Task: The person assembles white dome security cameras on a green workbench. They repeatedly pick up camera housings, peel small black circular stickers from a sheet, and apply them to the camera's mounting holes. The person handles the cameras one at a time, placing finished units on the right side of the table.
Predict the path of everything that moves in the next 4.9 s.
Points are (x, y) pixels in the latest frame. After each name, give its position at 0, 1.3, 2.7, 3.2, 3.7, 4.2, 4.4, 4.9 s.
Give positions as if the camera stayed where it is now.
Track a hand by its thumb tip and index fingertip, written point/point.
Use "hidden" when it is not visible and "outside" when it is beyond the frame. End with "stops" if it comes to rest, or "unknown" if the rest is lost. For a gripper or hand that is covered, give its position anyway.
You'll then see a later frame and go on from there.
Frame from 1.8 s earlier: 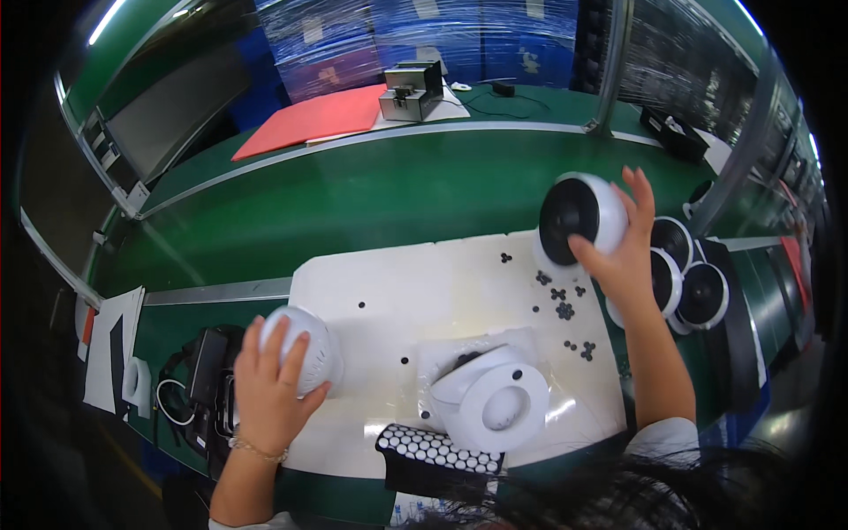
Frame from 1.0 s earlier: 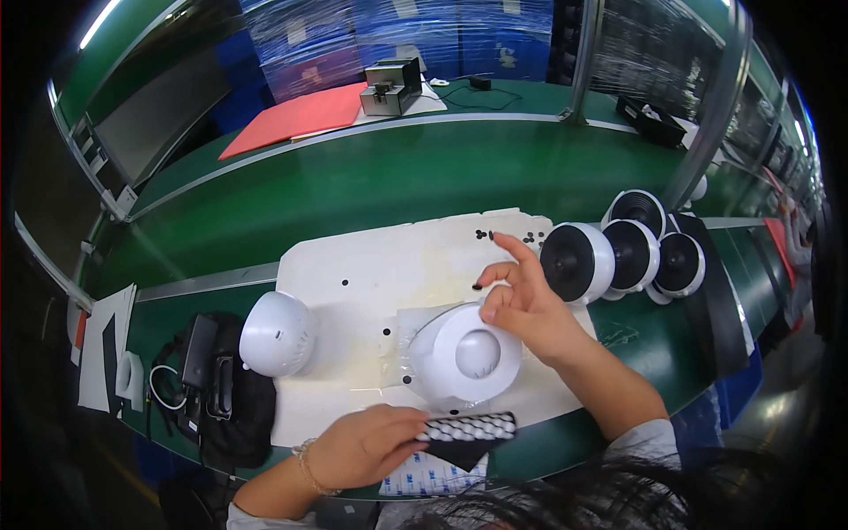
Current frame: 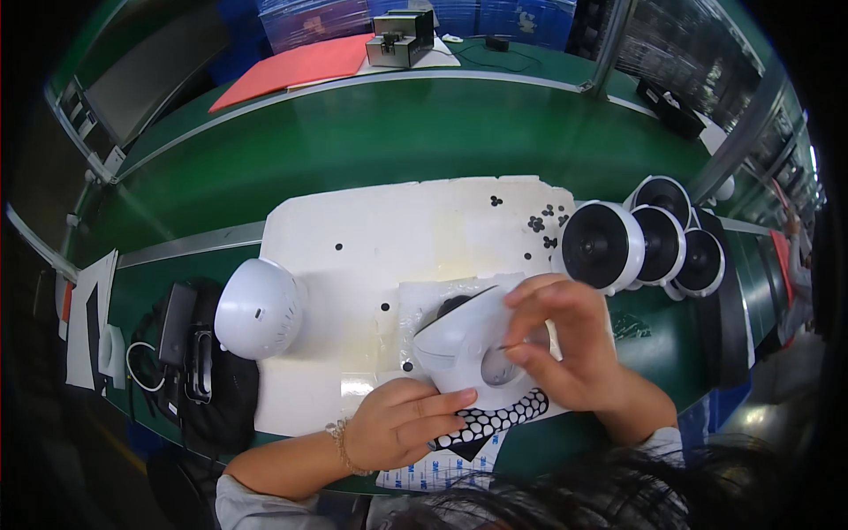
white dome camera: (600, 246) (600, 246) (600, 246) (600, 246) (600, 246) (600, 246) (600, 246) (568, 281)
white dome camera: (474, 347) (474, 345) (479, 346) (481, 343) (488, 299) (489, 135) (483, 138) (483, 138)
left hand: (429, 429)/(456, 420) (445, 417)/(440, 414) (438, 409)/(439, 410) (432, 412)/(438, 411) (431, 422)/(438, 415) (443, 442)/(450, 412) (446, 440)/(464, 408) (436, 445)/(464, 423)
right hand: (514, 348)/(530, 281) (508, 398)/(511, 392) (535, 380)/(532, 369) (531, 378)/(531, 362) (543, 278)/(529, 273) (475, 185)/(478, 179) (499, 276)/(495, 248) (593, 285)/(597, 271)

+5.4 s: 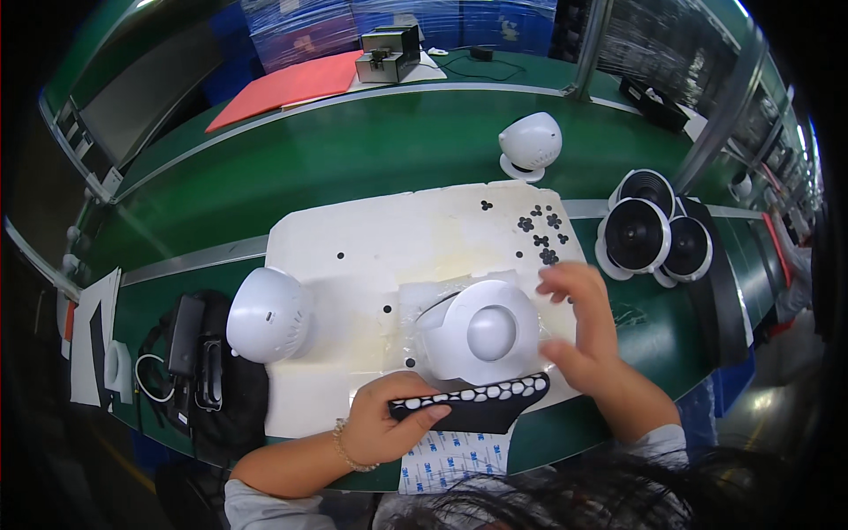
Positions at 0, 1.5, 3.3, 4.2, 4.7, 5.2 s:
black dot sticker sheet: (470, 403) (453, 407) (471, 414) (473, 409) (472, 411) (462, 414)
left hand: (443, 411)/(437, 397) (445, 408)/(419, 404) (435, 416)/(449, 406) stops
right hand: (522, 356)/(539, 284) (506, 429)/(497, 424) (495, 325)/(488, 264) (519, 357)/(518, 345) (503, 386)/(505, 378) (487, 417)/(484, 398)

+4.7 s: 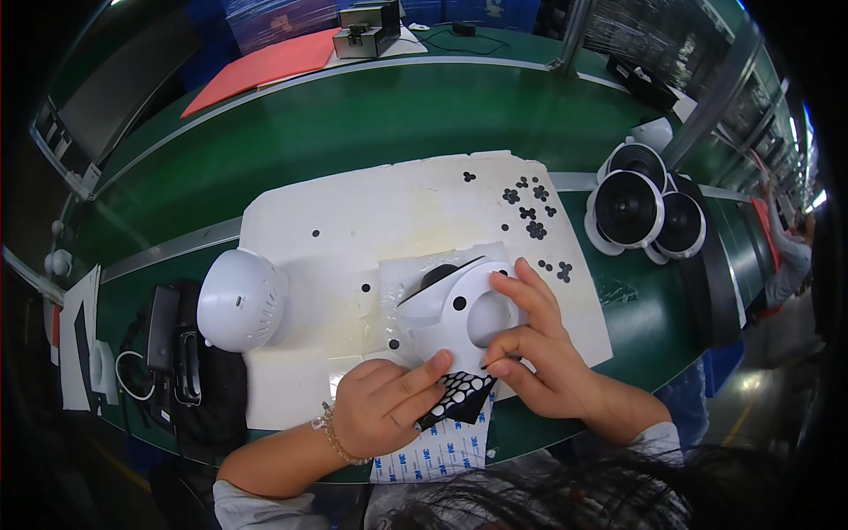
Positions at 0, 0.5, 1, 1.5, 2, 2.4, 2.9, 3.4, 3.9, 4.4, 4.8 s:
white dome camera: (461, 313) (468, 314) (475, 312) (474, 310) (490, 224) (524, 118) (565, 115) stops
white dome camera: (625, 211) (625, 211) (625, 211) (625, 211) (625, 211) (625, 211) (626, 246) (462, 309) stops
black dot sticker sheet: (460, 396) (449, 400) (461, 392) (458, 393) (465, 384) (468, 383) (475, 392) (476, 392) (440, 399) (433, 404) (445, 398)
right hand: (491, 369)/(493, 361) (476, 403)/(472, 384) (526, 341)/(524, 331) (530, 346)/(529, 328) (552, 215)/(530, 206) (509, 170)/(513, 162) (622, 277)/(630, 258) (480, 289)/(472, 235) (484, 427)/(462, 426) (478, 422)/(453, 416) (463, 453)/(434, 466)

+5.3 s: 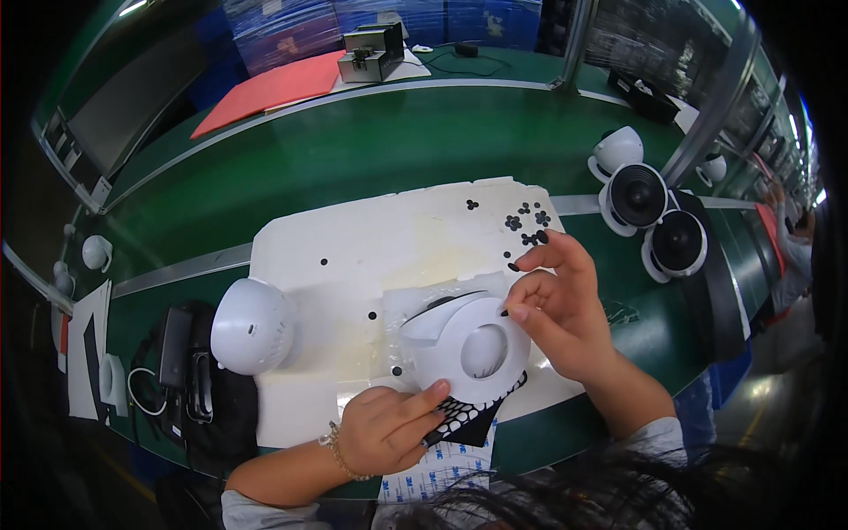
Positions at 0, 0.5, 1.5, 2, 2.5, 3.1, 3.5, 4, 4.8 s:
white dome camera: (466, 347) (465, 345) (456, 349) (457, 346) (457, 345) (456, 348) (460, 350) (467, 347) (486, 215)
left hand: (418, 428)/(434, 412) (420, 425)/(431, 413) (423, 425)/(439, 411) (429, 417)/(430, 415) (430, 416)/(431, 414) (429, 415)/(432, 412) (426, 417)/(436, 411) (424, 417)/(434, 411) (435, 421)/(444, 409)
right hand: (520, 314)/(542, 230) (520, 329)/(513, 315) (477, 335)/(469, 293) (498, 380)/(495, 371) (488, 391)/(486, 387) (490, 412)/(489, 387) (521, 385)/(520, 378) (520, 375)/(520, 368) (546, 212)/(531, 206)

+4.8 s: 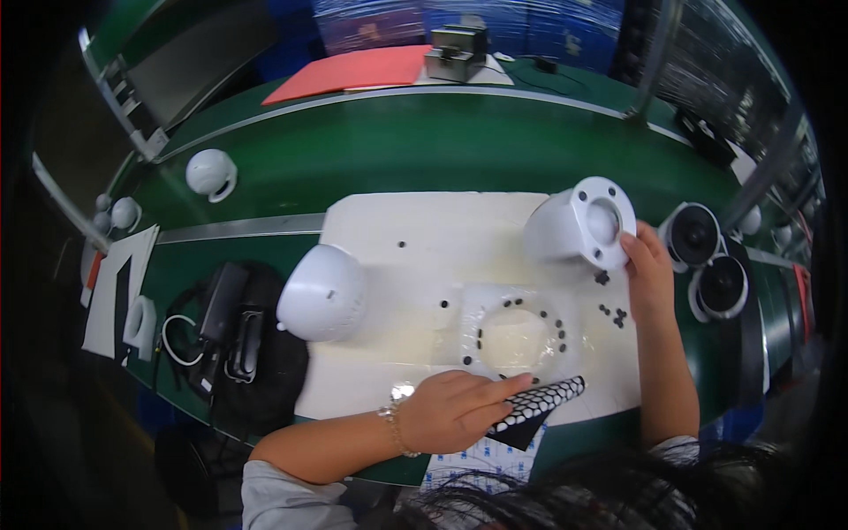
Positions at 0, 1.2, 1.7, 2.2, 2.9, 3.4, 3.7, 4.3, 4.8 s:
white dome camera: (579, 227) (727, 201) stops
white dome camera: (692, 235) (690, 225) (552, 334) stops
black dot sticker sheet: (534, 407) (538, 419) (539, 439) (525, 405) (517, 397) (512, 398) (518, 400) (530, 408) (524, 412)
left hand: (494, 414)/(508, 403) (489, 432)/(519, 412) (493, 453)/(520, 433) (489, 406)/(475, 385) (477, 400)/(460, 380) (474, 395)/(457, 378) (480, 398)/(462, 379) (477, 413)/(492, 412) (475, 416)/(486, 416)
right hand: (625, 235)/(612, 227) (657, 260)/(673, 246) (560, 318)/(550, 281) (560, 409)/(576, 363) (591, 397)/(599, 375) (586, 403)/(576, 389) (581, 410)/(590, 401) (599, 317)/(633, 247) (591, 328)/(622, 276)

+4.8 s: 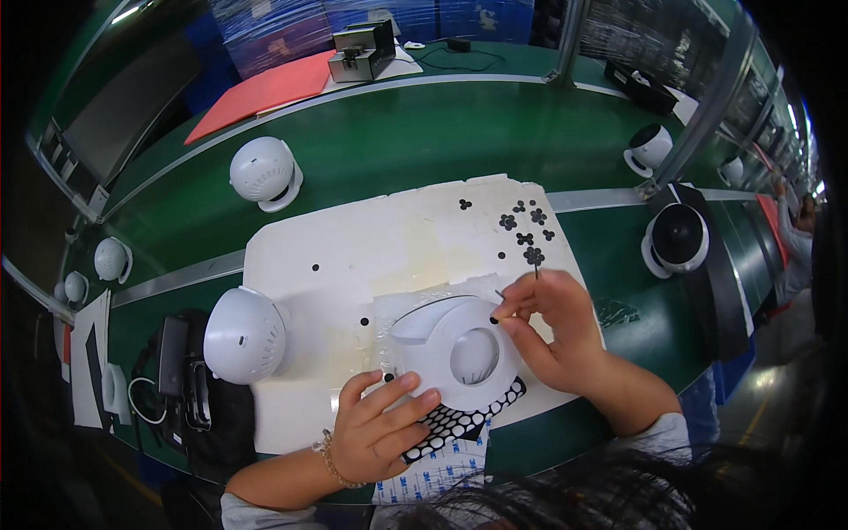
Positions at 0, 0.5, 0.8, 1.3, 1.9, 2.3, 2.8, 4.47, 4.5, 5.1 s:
white dome camera: (456, 350) (447, 350) (444, 351) (447, 350) (442, 349) (445, 348) (450, 349) (478, 296) (489, 260) (565, 143)
white dome camera: (264, 172) (264, 172) (264, 172) (264, 172) (264, 172) (264, 172) (264, 172) (264, 172) (264, 172) (506, 126)
left hand: (409, 432)/(417, 432) (407, 432)/(416, 433) (408, 432)/(418, 433) (413, 427)/(422, 429) (414, 424)/(420, 427) (420, 429)/(423, 425) (431, 431)/(418, 425) (420, 438)/(415, 426) (417, 438)/(414, 426) (442, 446)/(446, 410)
right hand: (510, 325)/(527, 267) (470, 335)/(463, 271) (467, 338)/(458, 280) (491, 381)/(485, 366) (472, 398)/(471, 391) (476, 401)/(470, 387) (477, 426)/(475, 431) (548, 289)/(525, 270) (562, 253)/(536, 240) (492, 167)/(497, 153)

